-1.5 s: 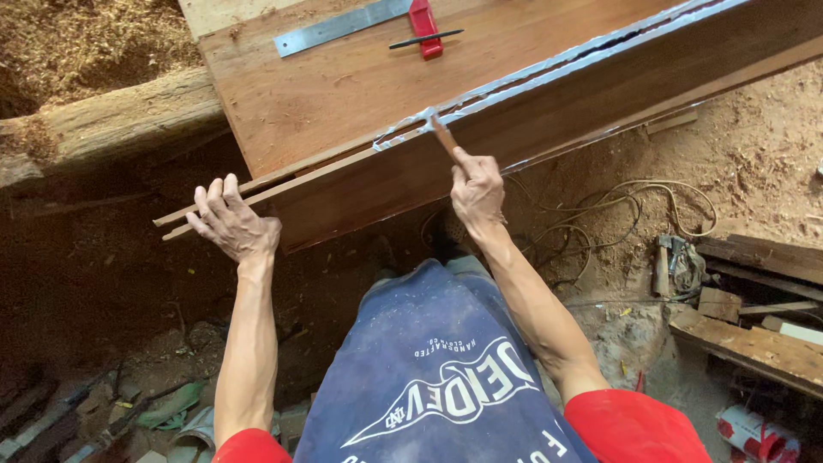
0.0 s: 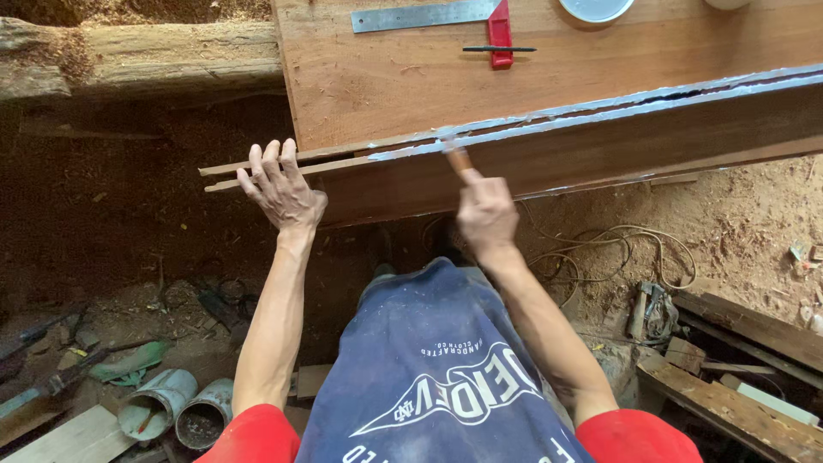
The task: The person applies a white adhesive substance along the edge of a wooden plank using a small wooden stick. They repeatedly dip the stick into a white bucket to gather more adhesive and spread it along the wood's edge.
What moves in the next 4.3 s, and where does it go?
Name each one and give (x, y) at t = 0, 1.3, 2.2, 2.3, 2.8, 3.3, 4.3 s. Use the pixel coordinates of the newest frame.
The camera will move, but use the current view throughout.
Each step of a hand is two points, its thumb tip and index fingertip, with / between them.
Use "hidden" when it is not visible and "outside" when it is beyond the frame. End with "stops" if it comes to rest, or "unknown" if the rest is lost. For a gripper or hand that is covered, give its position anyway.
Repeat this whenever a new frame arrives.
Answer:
small wooden glue stick: (464, 167) outside (766, 51) (679, 56) (409, 170) (389, 176) (469, 157)
right hand: (470, 189)/(467, 168) outside (775, 31)/(773, 25) (679, 79)/(677, 66) (420, 179)/(415, 168) (396, 185)/(391, 172) (472, 176)/(477, 160)

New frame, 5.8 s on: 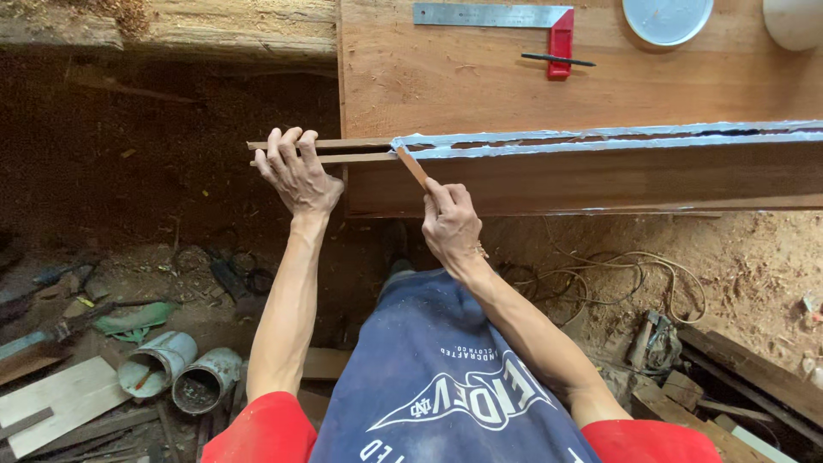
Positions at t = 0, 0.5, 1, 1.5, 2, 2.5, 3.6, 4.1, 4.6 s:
small wooden glue stick: (422, 177) (472, 126) (433, 135) (593, 167) (514, 166) (579, 159) (657, 157) (629, 181) outside
left hand: (327, 159)/(311, 134) (341, 152)/(308, 135) (327, 156)/(313, 133) (317, 163)/(314, 133) (347, 152)/(312, 135) (337, 155)/(306, 140) (334, 159)/(300, 147) (339, 154)/(319, 144) (443, 201)/(424, 187)
right hand: (424, 198)/(425, 182) (491, 148)/(479, 134) (452, 133)/(434, 127) (598, 185)/(602, 165) (519, 186)/(518, 162) (574, 190)/(569, 197) (656, 177)/(655, 158) (632, 194)/(629, 178) outside

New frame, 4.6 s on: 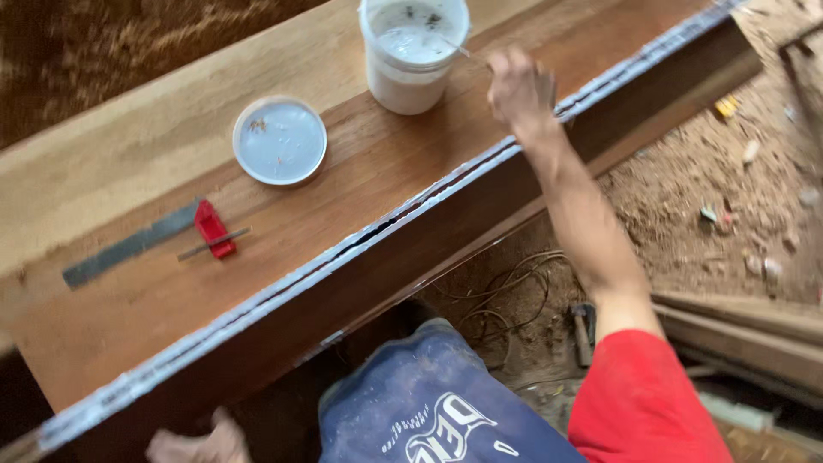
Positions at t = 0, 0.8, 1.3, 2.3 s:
small wooden glue stick: (486, 63) (460, 123) (409, 239) (527, 159)
left hand: (220, 411)/(167, 434) (301, 357)/(270, 357) (297, 349)/(268, 345) (301, 350)/(277, 342)
right hand: (500, 78)/(494, 66) (479, 123)/(468, 124) (418, 246)/(413, 239) (525, 173)/(525, 164)

